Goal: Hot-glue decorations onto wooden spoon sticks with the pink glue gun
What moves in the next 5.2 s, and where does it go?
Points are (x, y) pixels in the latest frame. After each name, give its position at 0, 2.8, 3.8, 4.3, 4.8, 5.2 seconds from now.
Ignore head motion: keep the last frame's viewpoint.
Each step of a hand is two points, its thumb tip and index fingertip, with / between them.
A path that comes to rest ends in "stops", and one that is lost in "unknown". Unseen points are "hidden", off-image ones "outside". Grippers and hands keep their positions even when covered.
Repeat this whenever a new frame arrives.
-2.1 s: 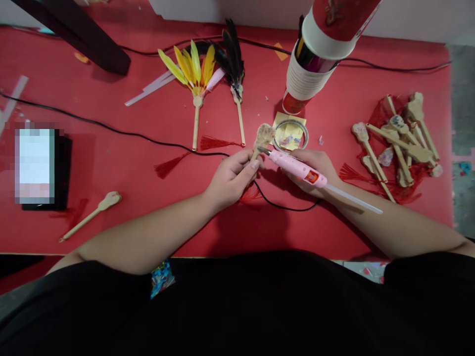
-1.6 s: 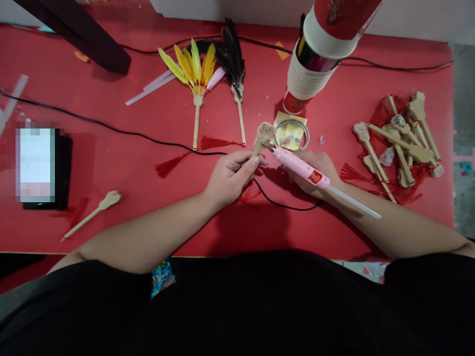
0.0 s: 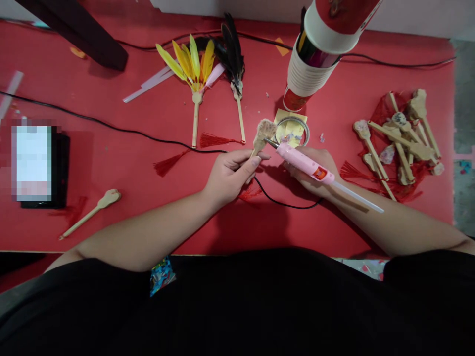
pink hot glue gun: (303, 164) (315, 149) (310, 157) (309, 155) (312, 151) (309, 151)
right hand: (281, 165)/(281, 165) (285, 158)/(283, 157) (288, 171)/(281, 163) (287, 170)/(279, 159) (286, 163)/(281, 151) (284, 163)/(285, 162)

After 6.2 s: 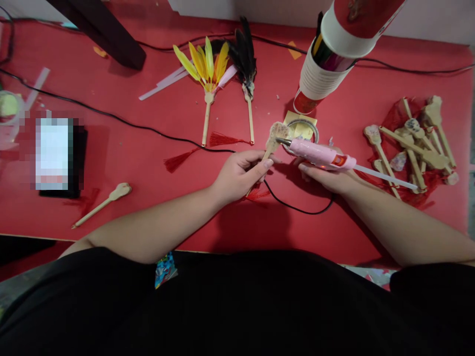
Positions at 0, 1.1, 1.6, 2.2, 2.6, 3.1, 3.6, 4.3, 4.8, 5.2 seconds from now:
left hand: (277, 159)/(278, 165) (274, 160)/(279, 170) (271, 162)/(277, 170) (260, 176)/(275, 170) (261, 175)/(274, 170) (269, 170)/(275, 168) (259, 177)/(274, 169) stops

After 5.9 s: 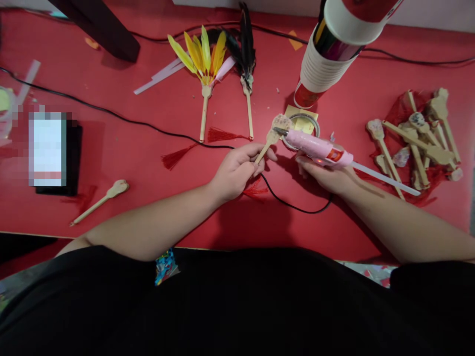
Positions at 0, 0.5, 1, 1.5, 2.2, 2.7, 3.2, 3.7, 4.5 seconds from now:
pink hot glue gun: (317, 148) (320, 154) (315, 153) (315, 153) (314, 152) (311, 152) (306, 155) (305, 152) (321, 131)
left hand: (258, 172)/(271, 163) (259, 175)/(273, 164) (259, 173)/(274, 162) (260, 171)/(275, 161) (258, 171)/(272, 164) (259, 170)/(272, 162) (265, 162)/(271, 164) (261, 165)/(270, 163) (261, 170)/(272, 162)
right hand: (289, 158)/(301, 165) (290, 161)/(303, 167) (287, 161)/(293, 161) (288, 161)/(289, 155) (287, 161)/(291, 155) (295, 155)/(298, 157) (300, 157)/(299, 148) (305, 155)/(302, 147) (310, 137)/(312, 133)

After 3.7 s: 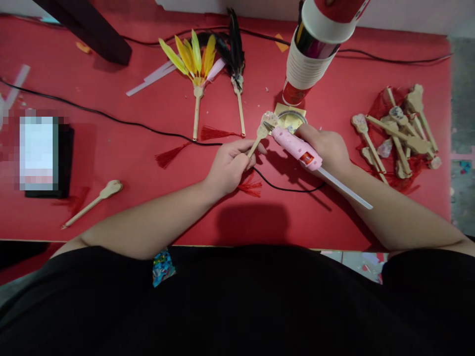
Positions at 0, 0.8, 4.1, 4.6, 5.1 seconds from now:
pink hot glue gun: (295, 147) (309, 127) (311, 139) (306, 142) hidden
left hand: (253, 160)/(262, 158) (253, 165)/(264, 157) (262, 145)/(267, 157) (262, 147)/(269, 157) (264, 150)/(265, 156)
right hand: (296, 150)/(293, 143) (300, 133)/(302, 130) (285, 151)/(287, 153) (284, 154)/(284, 151) unknown

